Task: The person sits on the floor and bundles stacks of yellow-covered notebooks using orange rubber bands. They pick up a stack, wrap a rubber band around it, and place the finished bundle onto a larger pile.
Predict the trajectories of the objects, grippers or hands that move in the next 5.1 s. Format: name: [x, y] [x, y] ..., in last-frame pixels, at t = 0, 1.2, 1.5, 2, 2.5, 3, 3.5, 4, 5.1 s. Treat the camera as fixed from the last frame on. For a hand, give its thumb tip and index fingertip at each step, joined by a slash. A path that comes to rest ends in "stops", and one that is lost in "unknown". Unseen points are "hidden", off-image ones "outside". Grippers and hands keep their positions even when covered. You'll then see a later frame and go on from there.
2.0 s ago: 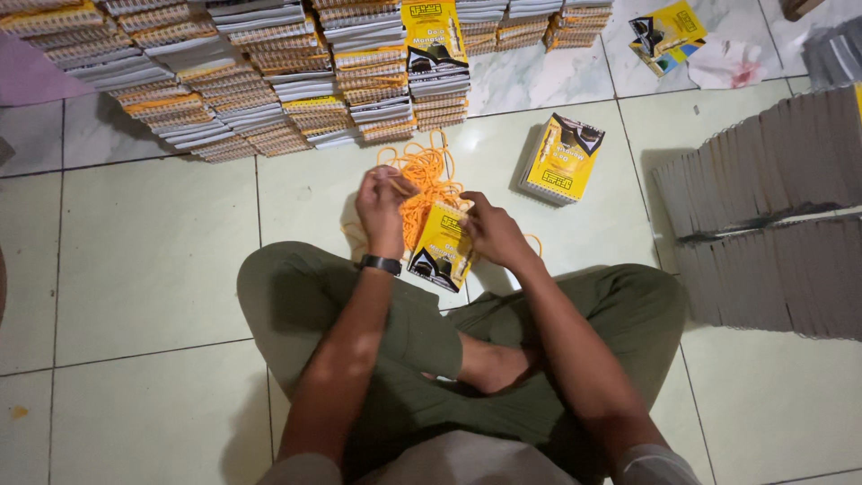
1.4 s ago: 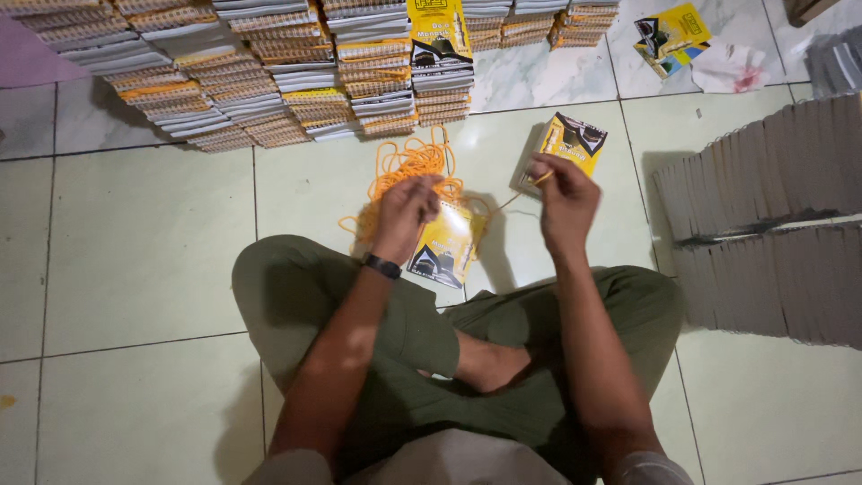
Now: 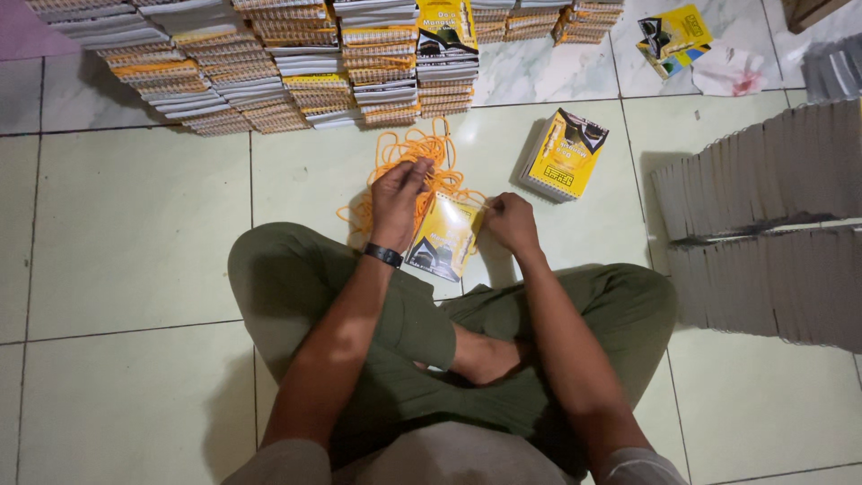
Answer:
single orange cord: [470, 201] [476, 203] [479, 202] [479, 230] [473, 236] [474, 218] [465, 219] [470, 225] [471, 217]
left hand: [424, 163]/[429, 166] [420, 164]/[428, 168] [421, 165]/[427, 171] [471, 222]/[468, 228] [478, 245]/[474, 249] [465, 200]/[474, 201] [459, 197]/[462, 197] [471, 227]/[466, 224] [463, 206]/[471, 201]
right hand: [490, 209]/[491, 208] [510, 216]/[515, 220] [511, 212]/[517, 215] [480, 216]/[468, 195] [469, 242]/[465, 231] [476, 195]/[481, 188] [464, 209]/[467, 205] [462, 214]/[464, 217] [473, 203]/[472, 199]

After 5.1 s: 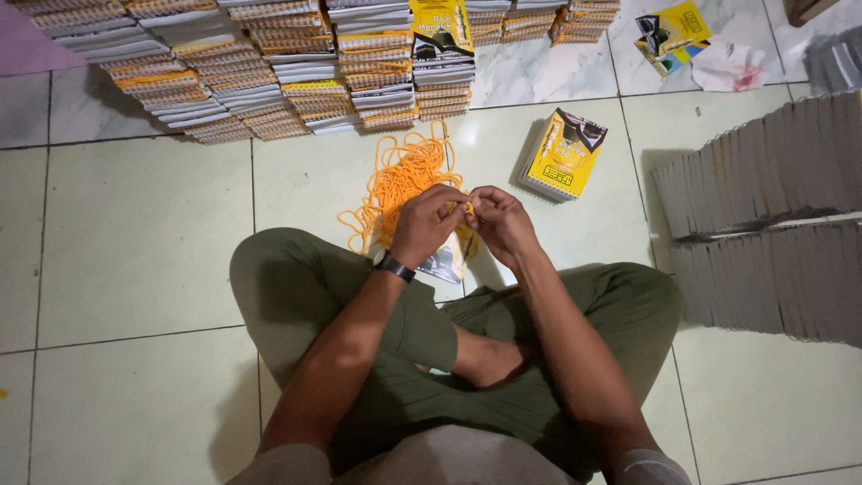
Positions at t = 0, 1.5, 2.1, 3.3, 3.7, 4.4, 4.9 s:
left hand: [460, 205]/[468, 199] [466, 206]/[464, 203] [458, 205]/[453, 206] [463, 219]/[454, 216] [460, 217]/[453, 218] [453, 212]/[450, 213] [458, 222]/[456, 221]
right hand: [471, 202]/[469, 198] [472, 202]/[470, 205] [463, 203]/[463, 201] [467, 205]/[467, 216] [472, 197]/[470, 212] [460, 215]/[464, 203] [469, 213]/[472, 219]

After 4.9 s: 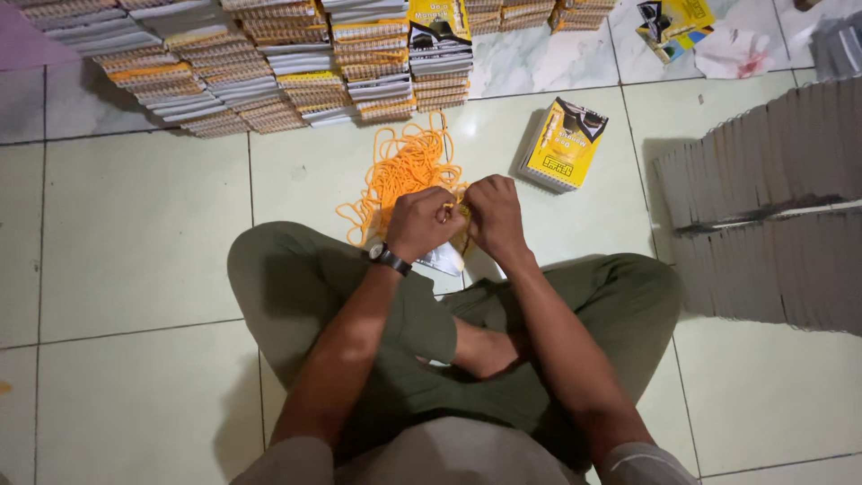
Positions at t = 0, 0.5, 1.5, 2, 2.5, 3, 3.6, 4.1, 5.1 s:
yellow spiral-bound notebook: [447, 242] [447, 242] [447, 242] [447, 242] [447, 242] [450, 244] [424, 210] [410, 356] [442, 301]
single orange cord: [459, 216] [451, 210] [459, 208] [460, 216] [456, 182] [491, 170] [563, 201] [550, 242] [521, 243]
left hand: [454, 212]/[452, 211] [450, 208]/[447, 205] [448, 205]/[451, 205] [449, 200]/[444, 206] [442, 188]/[440, 178] [452, 209]/[442, 163] [410, 167]/[392, 154] [406, 266]/[416, 253] [416, 235]/[423, 237]
right hand: [465, 204]/[469, 210] [461, 204]/[459, 184] [464, 197]/[461, 196] [467, 204]/[464, 203] [477, 184]/[473, 187] [516, 116]/[506, 113] [733, 184]/[705, 187] [630, 175]/[626, 183] [587, 213]/[583, 218]

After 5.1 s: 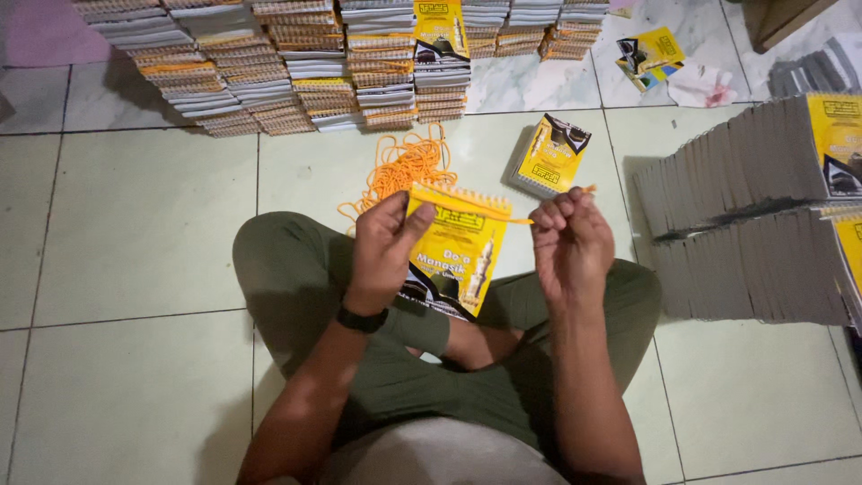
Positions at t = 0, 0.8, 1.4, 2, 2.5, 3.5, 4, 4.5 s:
yellow spiral-bound notebook: [451, 251] [474, 262] [467, 284] [440, 291] stops
single orange cord: [519, 221] [474, 234] [472, 253] [438, 245] [446, 253] stops
left hand: [424, 210]/[430, 215] [473, 273]/[470, 259] [459, 256]/[467, 229] [430, 257]/[433, 247] [442, 259]/[436, 256] stops
right hand: [577, 197]/[573, 200] [484, 243]/[478, 240] [485, 256]/[476, 254] [460, 255]/[455, 259] [457, 252]/[450, 257] [450, 259]/[446, 254] stops

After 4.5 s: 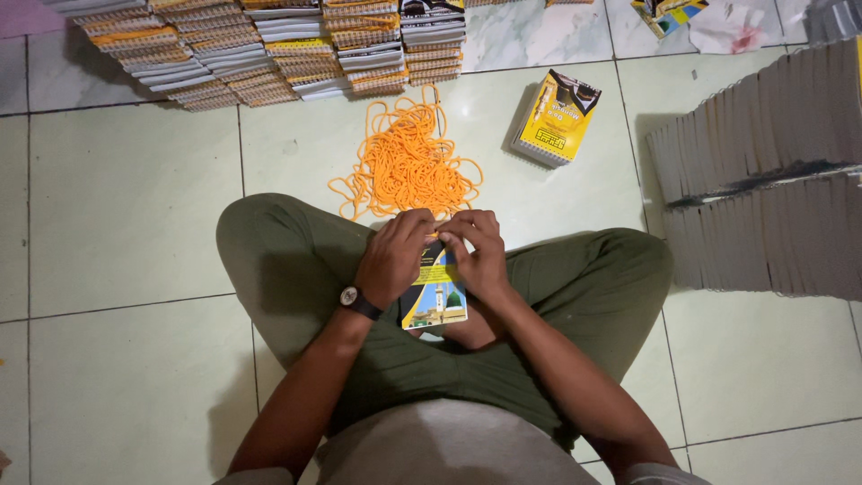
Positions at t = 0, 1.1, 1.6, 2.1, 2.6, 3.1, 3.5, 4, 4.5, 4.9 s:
yellow spiral-bound notebook: [434, 278] [433, 273] [454, 162] [461, 172] [469, 172] [471, 171] [470, 173] [469, 173] [466, 177] [469, 180]
left hand: [433, 236]/[431, 234] [428, 228]/[428, 216] [415, 131]/[406, 123] [431, 134]/[420, 124] [437, 15]/outside [444, 14]/[464, 11] [448, 20]/[461, 12] [444, 32]/[468, 8] stops
right hand: [441, 235]/[440, 231] [447, 232]/[445, 214] [496, 192]/[488, 172] [486, 188]/[489, 174] [494, 181]/[491, 175] [497, 179]/[493, 174] [493, 180]/[490, 175] [493, 181]/[489, 175] [486, 187]/[489, 173] [485, 195]/[489, 177]

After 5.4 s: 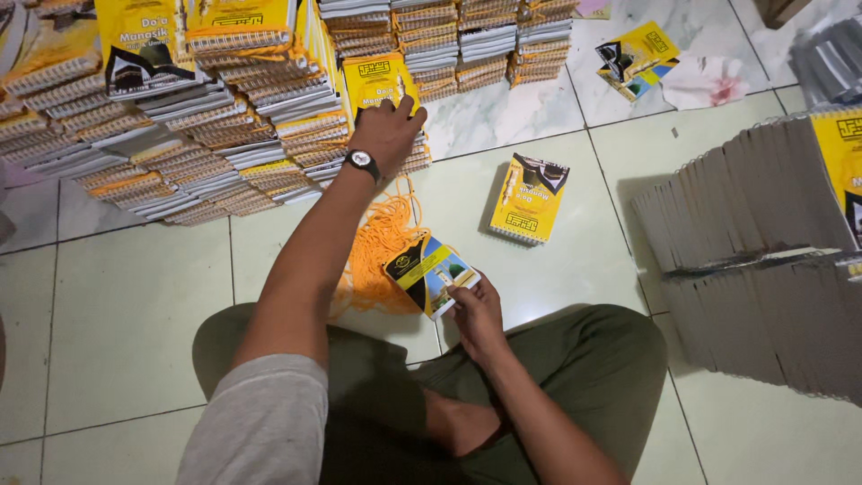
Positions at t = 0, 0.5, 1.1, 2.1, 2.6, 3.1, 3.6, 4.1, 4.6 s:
yellow spiral-bound notebook: [432, 275] [433, 276] [432, 275] [428, 258] [426, 221] [377, 80] [375, 93] stops
left hand: [406, 130]/[417, 114] [406, 135]/[414, 115] [407, 130]/[416, 114] [414, 268]/[429, 245] [412, 249]/[411, 225] [416, 253]/[392, 212] [421, 278]/[411, 240] [417, 275]/[408, 241] [412, 277]/[407, 244]
right hand: [446, 289]/[452, 267] [446, 287]/[453, 267] [443, 286]/[450, 266] [469, 273]/[492, 241] [453, 225]/[456, 212] [384, 100]/[399, 88] [374, 136]/[391, 97] [393, 136]/[395, 93] [401, 144]/[361, 108]

